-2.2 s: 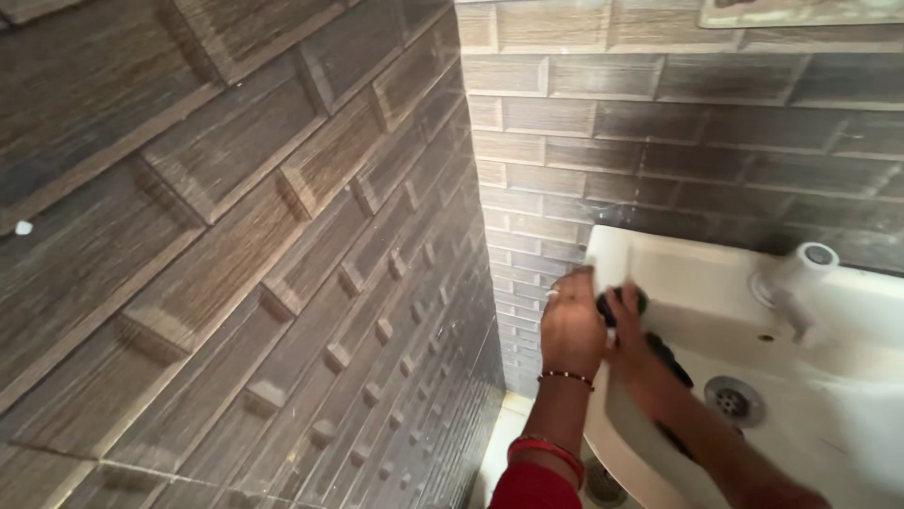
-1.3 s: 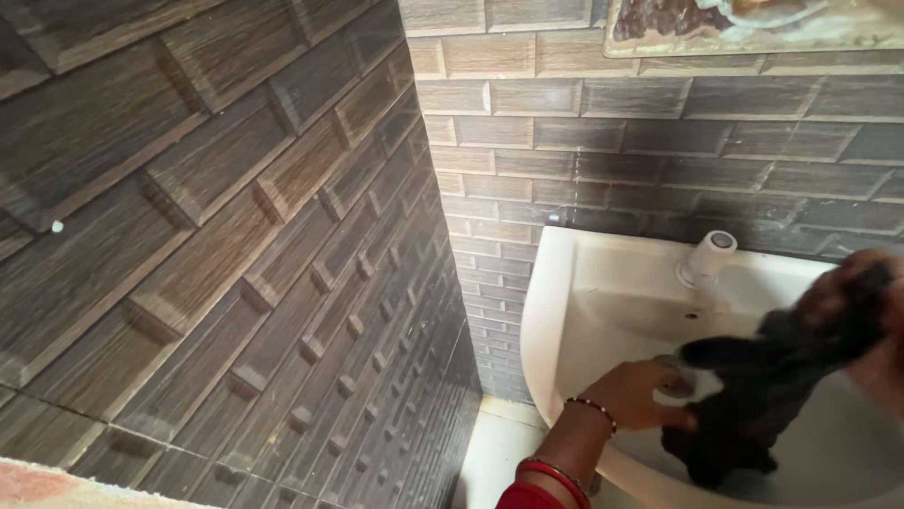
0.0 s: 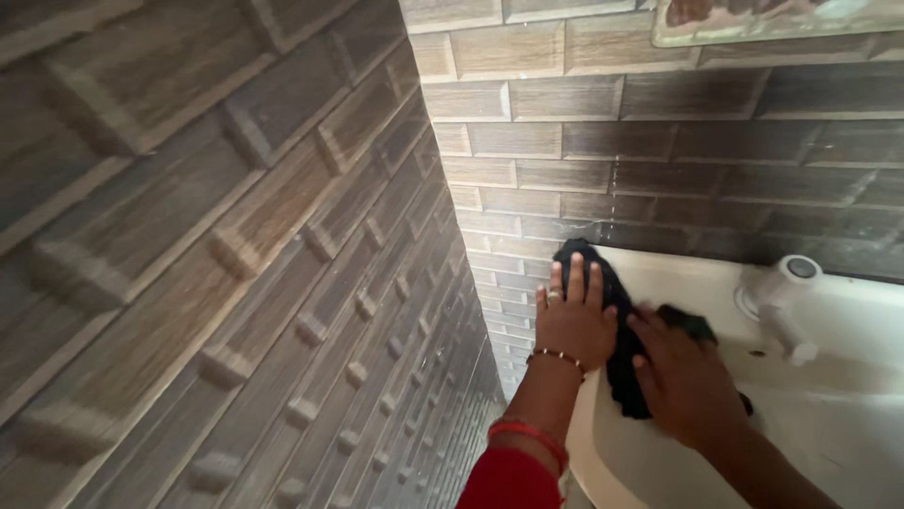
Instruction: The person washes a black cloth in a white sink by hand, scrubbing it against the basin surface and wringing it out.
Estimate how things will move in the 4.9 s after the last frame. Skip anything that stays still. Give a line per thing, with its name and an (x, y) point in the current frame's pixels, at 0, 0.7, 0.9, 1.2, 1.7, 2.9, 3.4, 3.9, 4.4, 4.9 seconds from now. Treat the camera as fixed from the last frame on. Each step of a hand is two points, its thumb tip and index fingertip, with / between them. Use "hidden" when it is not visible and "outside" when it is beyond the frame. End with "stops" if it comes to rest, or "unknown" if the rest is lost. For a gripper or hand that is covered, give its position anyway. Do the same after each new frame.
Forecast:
black cloth: (621, 325) (621, 313) (604, 348) (609, 427) (623, 401) (620, 307) (625, 326) (625, 305) (624, 341) (635, 445)
left hand: (613, 309)/(592, 263) (602, 307)/(595, 264) (596, 357)/(583, 307) (600, 438)/(579, 371) (600, 417)/(563, 349) (598, 285)/(583, 252) (612, 309)/(583, 265) (616, 293)/(596, 244) (610, 378)/(593, 312) (627, 465)/(616, 416)
right hand: (632, 365)/(630, 319) (619, 343)/(619, 308) (615, 410)/(608, 368) (636, 453)/(627, 453) (597, 429)/(603, 373) (620, 310)/(627, 261) (621, 321)/(619, 272) (619, 324)/(638, 253) (630, 380)/(632, 305) (677, 506)/(659, 482)

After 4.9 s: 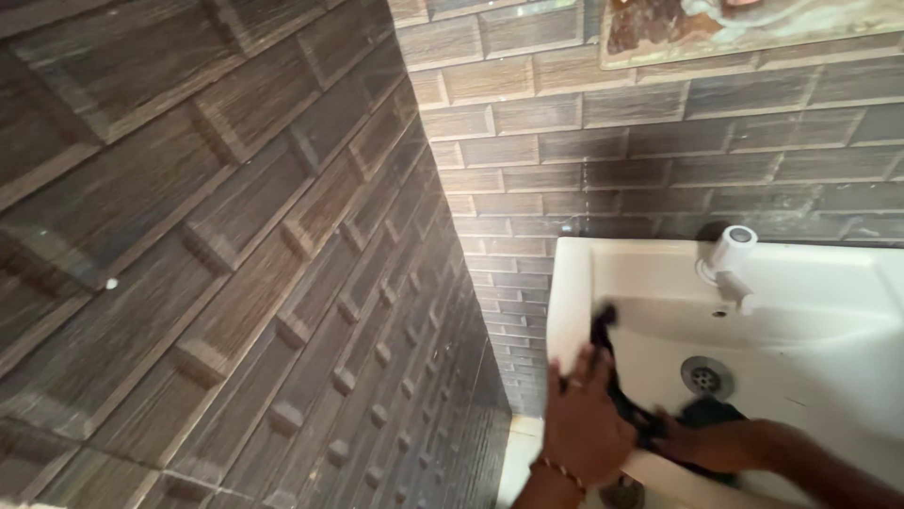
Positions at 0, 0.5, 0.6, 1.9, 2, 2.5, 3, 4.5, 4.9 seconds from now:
black cloth: (636, 410) (685, 405) (684, 395) (684, 446) (679, 421) (681, 380) (737, 395) (701, 443) (774, 466)
left hand: (627, 420)/(615, 381) (709, 467)/(669, 413) (703, 460)/(663, 400) (674, 461)/(641, 413) (652, 455)/(620, 404) (677, 418)/(645, 352) (732, 455)/(702, 385) outside/(703, 490) outside/(707, 485)
right hand: (681, 465)/(664, 449) (699, 471)/(670, 431) (694, 450)/(677, 401) (708, 468)/(692, 431) (687, 466)/(668, 427) (707, 430)/(680, 371) (802, 432)/(756, 371) (697, 495)/(687, 453) (802, 508)/(786, 475)

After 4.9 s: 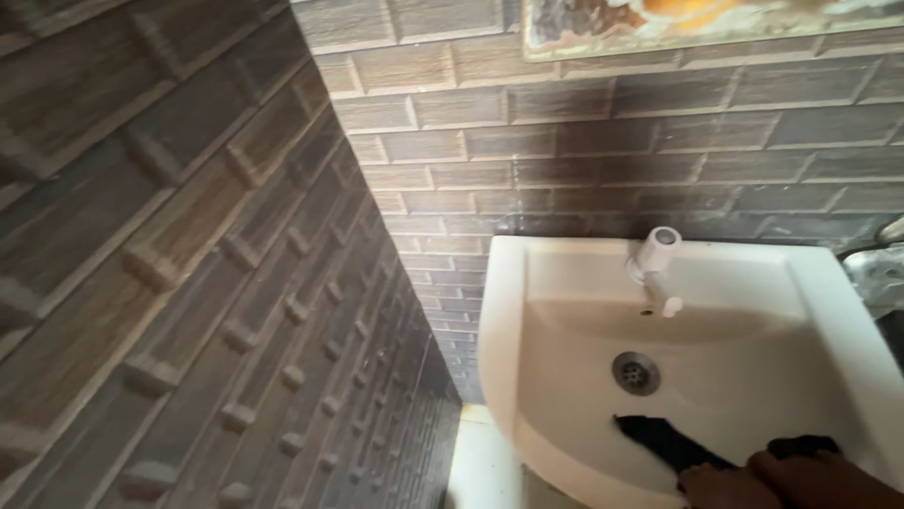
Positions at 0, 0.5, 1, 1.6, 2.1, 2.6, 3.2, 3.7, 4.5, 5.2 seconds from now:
black cloth: (699, 457) (629, 456) (561, 405) (590, 445) (649, 467) (654, 462) (661, 467) (654, 464) (656, 408) (648, 386)
left hand: (648, 502)/(639, 478) (602, 470)/(596, 465) (532, 417)/(535, 403) (571, 453)/(570, 448) (637, 497)/(633, 486) outside/(636, 500) outside/(643, 499) (654, 505)/(644, 476) (660, 456)/(639, 389) (651, 445)/(631, 381)
right hand: (723, 497)/(710, 464) outside/(628, 452) (529, 469)/(545, 430) outside/(590, 470) outside/(653, 482) outside/(652, 476) outside/(654, 483) (691, 503)/(676, 481) (660, 455)/(649, 396) (653, 451)/(658, 395)

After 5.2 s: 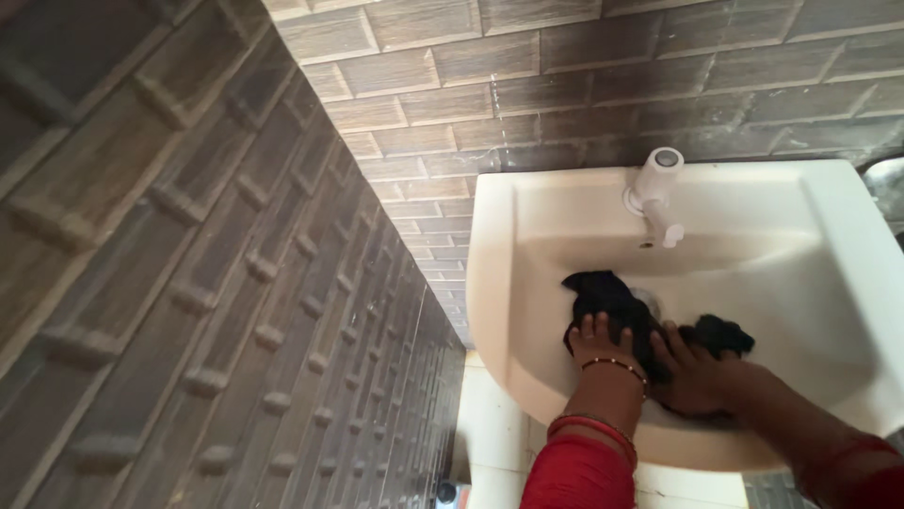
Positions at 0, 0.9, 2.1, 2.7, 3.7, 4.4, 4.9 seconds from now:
black cloth: (643, 332) (641, 358) (646, 334) (639, 364) (647, 324) (651, 374) (647, 324)
left hand: (646, 390)/(625, 328) (639, 413)/(616, 368) (643, 392)/(634, 342) (642, 407)/(630, 372) (650, 385)/(624, 310) unknown
right hand: (647, 396)/(652, 341) (650, 404)/(641, 362) (651, 388)/(670, 339) (652, 407)/(655, 370) (654, 366)/(665, 314) (678, 418)/(684, 377) (651, 367)/(665, 312)

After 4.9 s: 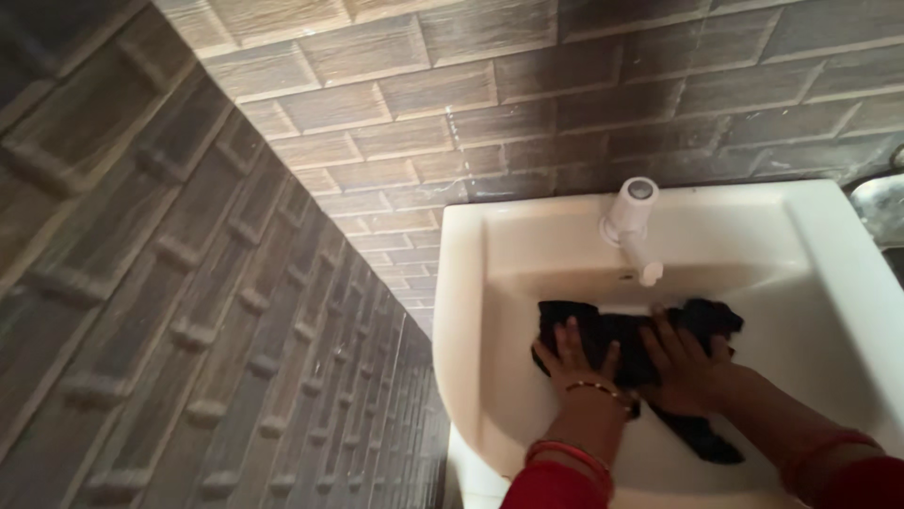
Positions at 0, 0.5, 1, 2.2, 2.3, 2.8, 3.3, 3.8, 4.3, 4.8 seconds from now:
black cloth: (629, 346) (627, 355) (618, 424) (612, 332) (605, 335) (639, 438) (597, 393) (594, 334) (620, 374) (638, 357)
left hand: (640, 407)/(614, 346) (599, 411)/(598, 352) (585, 424)/(582, 404) (604, 381)/(591, 334) (605, 393)/(593, 339) (607, 443)/(592, 378) (590, 433)/(565, 365) (574, 396)/(558, 325) (593, 401)/(593, 369) (627, 434)/(614, 369)
right hand: (634, 394)/(647, 332) (627, 404)/(648, 340) (665, 453)/(666, 439) (634, 376)/(614, 319) (637, 392)/(613, 336) (710, 471)/(705, 473) (617, 458)/(603, 425) (600, 426)/(603, 336) (644, 442)/(645, 405) (674, 408)/(669, 379)

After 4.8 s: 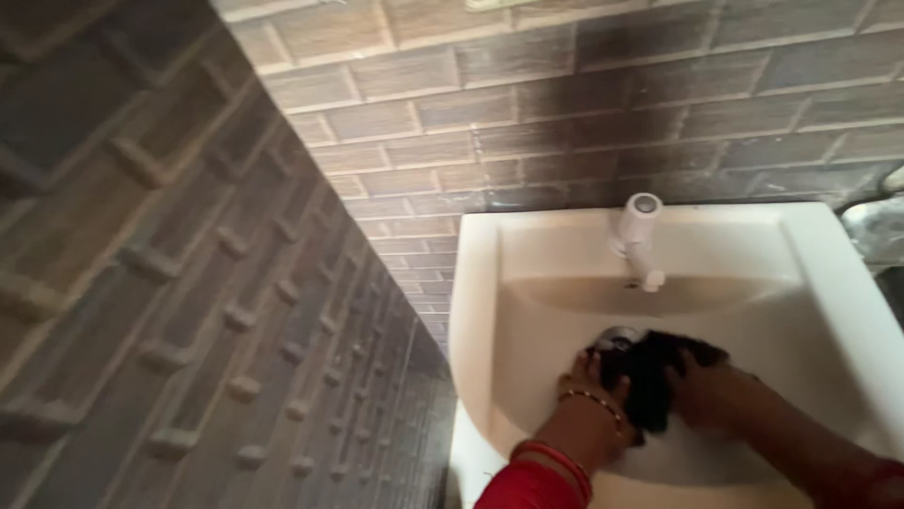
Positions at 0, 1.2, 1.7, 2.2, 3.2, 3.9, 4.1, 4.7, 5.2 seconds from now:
black cloth: (647, 370) (711, 433) (700, 371) (619, 349) (808, 368) (772, 347) (784, 385) (784, 351) (765, 304)
left hand: (635, 444)/(623, 382) (656, 476)/(647, 420) (698, 448)/(656, 393) (606, 401)/(575, 351) (832, 469)/(850, 450) (772, 421)/(777, 423) (797, 471)/(792, 471) (849, 423)/(815, 391) (805, 379)/(766, 329)
right hand: (681, 421)/(676, 394) (800, 462)/(799, 457) (739, 385)/(729, 332) (650, 402)/(647, 353) (866, 381)/(828, 341) (820, 374)/(800, 329) (831, 431)/(812, 386) (826, 348)/(801, 290) (815, 300)/(810, 250)

